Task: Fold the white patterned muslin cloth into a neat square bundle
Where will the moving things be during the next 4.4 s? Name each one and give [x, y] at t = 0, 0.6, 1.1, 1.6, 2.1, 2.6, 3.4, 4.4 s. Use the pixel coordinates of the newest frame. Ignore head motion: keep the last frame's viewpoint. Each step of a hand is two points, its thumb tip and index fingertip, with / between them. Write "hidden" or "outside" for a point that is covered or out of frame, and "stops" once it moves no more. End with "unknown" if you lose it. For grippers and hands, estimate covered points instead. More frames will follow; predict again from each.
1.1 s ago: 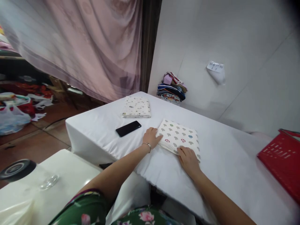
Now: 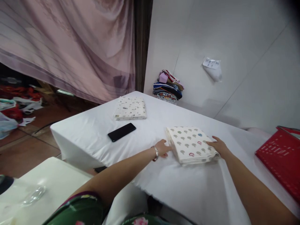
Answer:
left hand: [173, 147]/[164, 141] [171, 135]/[169, 133] [169, 130]/[170, 130] [170, 129]/[171, 129] [169, 130]/[170, 129] [169, 131]/[169, 134] [177, 150]/[176, 152] [177, 147]/[176, 151]
right hand: [205, 141]/[211, 137] [194, 135]/[194, 130] [184, 140]/[184, 135] [184, 141]/[184, 135] [184, 141]/[184, 135] [184, 140]/[184, 135] [184, 146]/[183, 141] [183, 147]/[181, 142]

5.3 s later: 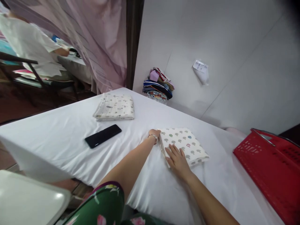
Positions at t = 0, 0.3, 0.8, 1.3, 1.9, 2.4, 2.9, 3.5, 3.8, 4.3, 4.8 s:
white muslin cloth with gray mushroom print: [182, 146] [184, 146] [185, 145] [180, 147] [179, 146] [168, 137] stops
right hand: [168, 157]/[166, 148] [167, 158]/[165, 149] [168, 167]/[167, 154] [199, 145]/[200, 143] [196, 146]/[195, 148] [186, 149]/[181, 150] [189, 155]/[184, 154] [185, 136]/[183, 132] [186, 133]/[183, 132] [186, 135]/[182, 130] [184, 130]/[183, 125]

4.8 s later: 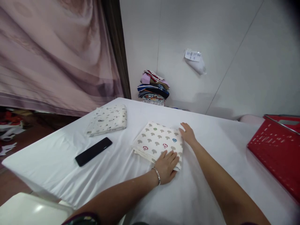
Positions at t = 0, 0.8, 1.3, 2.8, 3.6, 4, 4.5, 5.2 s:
left hand: [177, 172]/[180, 158] [163, 173]/[168, 164] [147, 154]/[149, 153] [146, 157]/[149, 156] [135, 152]/[135, 150] [132, 148]/[132, 149] [142, 152]/[144, 148] [153, 153]/[154, 146]
right hand: [179, 131]/[179, 125] [175, 155]/[173, 151] [163, 162]/[162, 162] [163, 167]/[160, 162] [171, 171]/[166, 164] [172, 171]/[167, 165] [180, 172]/[177, 164] [178, 163]/[181, 169]

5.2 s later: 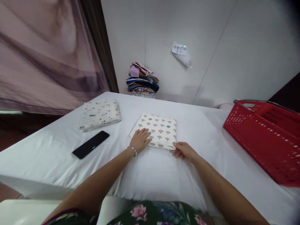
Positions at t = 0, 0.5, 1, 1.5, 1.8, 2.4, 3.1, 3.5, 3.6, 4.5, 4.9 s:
white muslin cloth with gray mushroom print: [155, 131] [156, 132] [156, 133] [170, 141] [167, 141] [169, 141] [169, 141] [169, 141] [168, 141] stops
left hand: [150, 139]/[151, 134] [150, 138]/[150, 133] [137, 128]/[134, 126] [144, 136]/[143, 138] [143, 130]/[142, 125] [144, 131]/[147, 125] [143, 128]/[147, 126] [143, 125]/[146, 122] [150, 127]/[151, 122] [158, 135]/[154, 127] [158, 135]/[155, 127]
right hand: [173, 144]/[175, 148] [174, 139]/[176, 146] [172, 140]/[177, 146] [189, 143]/[194, 147] [174, 136]/[173, 131] [163, 142]/[162, 133] unknown

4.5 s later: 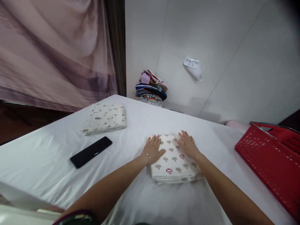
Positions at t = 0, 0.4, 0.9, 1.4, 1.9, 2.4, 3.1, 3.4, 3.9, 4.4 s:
white muslin cloth with gray mushroom print: [173, 157] [173, 157] [175, 157] [168, 141] stops
left hand: [165, 150]/[161, 140] [165, 150]/[162, 140] [155, 139]/[151, 137] [155, 126]/[149, 123] [152, 146]/[145, 137] [153, 149]/[151, 144] [167, 153]/[166, 153] [167, 151]/[166, 153] [167, 155]/[166, 155] [168, 154]/[167, 154]
right hand: [177, 143]/[178, 136] [181, 141]/[183, 136] [185, 141]/[185, 144] [182, 131]/[185, 130] [188, 143]/[190, 143] [192, 150]/[191, 147] [182, 154]/[179, 153] [184, 153]/[181, 155] stops

